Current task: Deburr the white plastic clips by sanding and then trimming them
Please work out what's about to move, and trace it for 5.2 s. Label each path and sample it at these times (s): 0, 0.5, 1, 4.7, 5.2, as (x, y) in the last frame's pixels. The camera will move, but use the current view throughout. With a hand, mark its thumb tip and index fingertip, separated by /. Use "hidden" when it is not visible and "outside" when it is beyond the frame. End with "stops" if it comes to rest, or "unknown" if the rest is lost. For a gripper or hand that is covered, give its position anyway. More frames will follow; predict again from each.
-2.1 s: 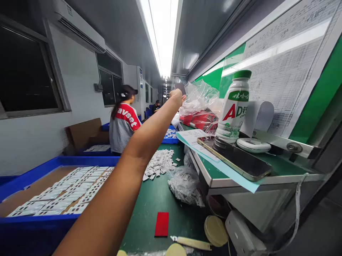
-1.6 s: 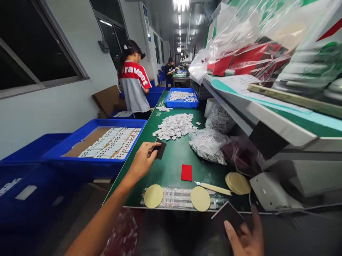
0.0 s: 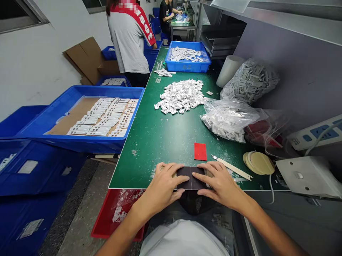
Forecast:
square pad with red backing: (200, 151) (200, 151) (215, 144) outside hidden
left hand: (181, 188)/(190, 180) (194, 199)/(196, 181) (198, 210)/(198, 181) unknown
right hand: (200, 190)/(194, 175) (197, 172)/(197, 161) (212, 148)/(211, 138) outside/(16, 251) (161, 153)/(165, 143)

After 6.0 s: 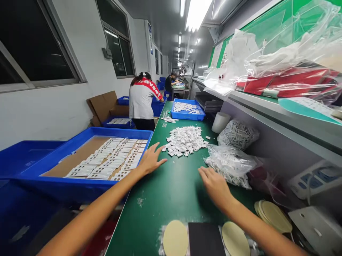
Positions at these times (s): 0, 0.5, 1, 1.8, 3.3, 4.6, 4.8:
heap of white plastic clips: (184, 141) (183, 142) (172, 176) (170, 172) (170, 172) (178, 166) (180, 168)
left hand: (165, 158)/(163, 147) (182, 143)/(181, 137) (175, 173)/(176, 160) (182, 148)/(182, 143) (158, 157)/(159, 155) (175, 162)/(174, 151) (182, 145)/(182, 140)
right hand: (198, 176)/(197, 169) (187, 138)/(189, 135) (180, 162)/(181, 156) (184, 144)/(186, 140) (188, 145)/(190, 143) (193, 167)/(195, 156) (210, 180)/(206, 172)

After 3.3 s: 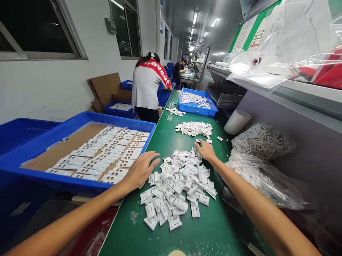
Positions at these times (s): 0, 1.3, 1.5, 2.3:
heap of white plastic clips: (177, 186) (186, 174) (187, 175) (190, 179)
left hand: (161, 160)/(162, 156) (181, 168)/(181, 154) (191, 147)/(191, 140) (181, 220)/(182, 210)
right hand: (197, 146)/(199, 142) (203, 177)/(206, 163) (224, 196)/(218, 185) outside/(218, 250)

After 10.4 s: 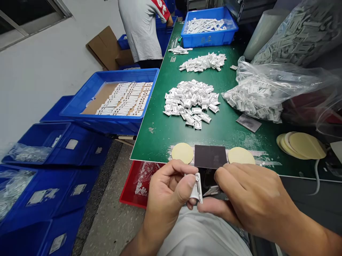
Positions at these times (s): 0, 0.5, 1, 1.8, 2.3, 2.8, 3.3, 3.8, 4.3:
cream-handled craft knife: (215, 190) (214, 189) (223, 192) (218, 194) (208, 191) (210, 184) (238, 186) (264, 184) (257, 189)
white plastic clip: (196, 188) (197, 188) (197, 182) (187, 177) (188, 181) (190, 178) (203, 185) (172, 138) (164, 137)
left hand: (194, 173)/(195, 173) (194, 173)/(194, 174) (193, 170)/(193, 171) (185, 179)/(187, 175) (181, 183)/(186, 180) (182, 183)/(188, 181) (204, 188)/(202, 187) (175, 137)/(176, 132) (192, 130)/(195, 130)
right hand: (200, 208)/(225, 196) (201, 207)/(225, 197) (208, 212)/(219, 205) (218, 199)/(211, 163) (206, 195)/(202, 167) (211, 183)/(209, 159) (212, 184)/(206, 178) (246, 175)/(237, 178) (247, 176)/(230, 175)

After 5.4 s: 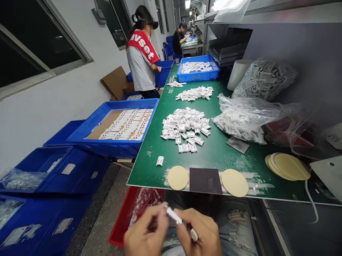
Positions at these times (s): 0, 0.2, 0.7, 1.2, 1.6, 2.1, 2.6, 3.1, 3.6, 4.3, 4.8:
cream-handled craft knife: (193, 233) (211, 224) (199, 206) (196, 216) (195, 212) (196, 219) (202, 208) (196, 217) (196, 216) (208, 230) (219, 208)
white plastic clip: (174, 215) (188, 215) (174, 197) (182, 208) (183, 208) (183, 207) (185, 205) (188, 215) (187, 212) hidden hidden
left hand: (158, 205)/(159, 203) (123, 198)/(122, 203) (173, 186)/(176, 181) (186, 198)/(183, 196) (188, 199)/(183, 199) (188, 197)/(183, 197) (183, 197)/(186, 196) (188, 200)/(194, 205) (188, 197)/(194, 204) (175, 173)/(179, 175) (177, 152)/(178, 147)
right hand: (182, 226)/(173, 220) (191, 214)/(186, 213) (201, 210)/(192, 211) (183, 228)/(201, 220) (185, 228)/(203, 220) (187, 222)/(203, 224) (193, 208)/(195, 225) (188, 231)/(200, 222) (189, 227)/(200, 222) (200, 234)/(211, 238) (209, 209)/(202, 204)

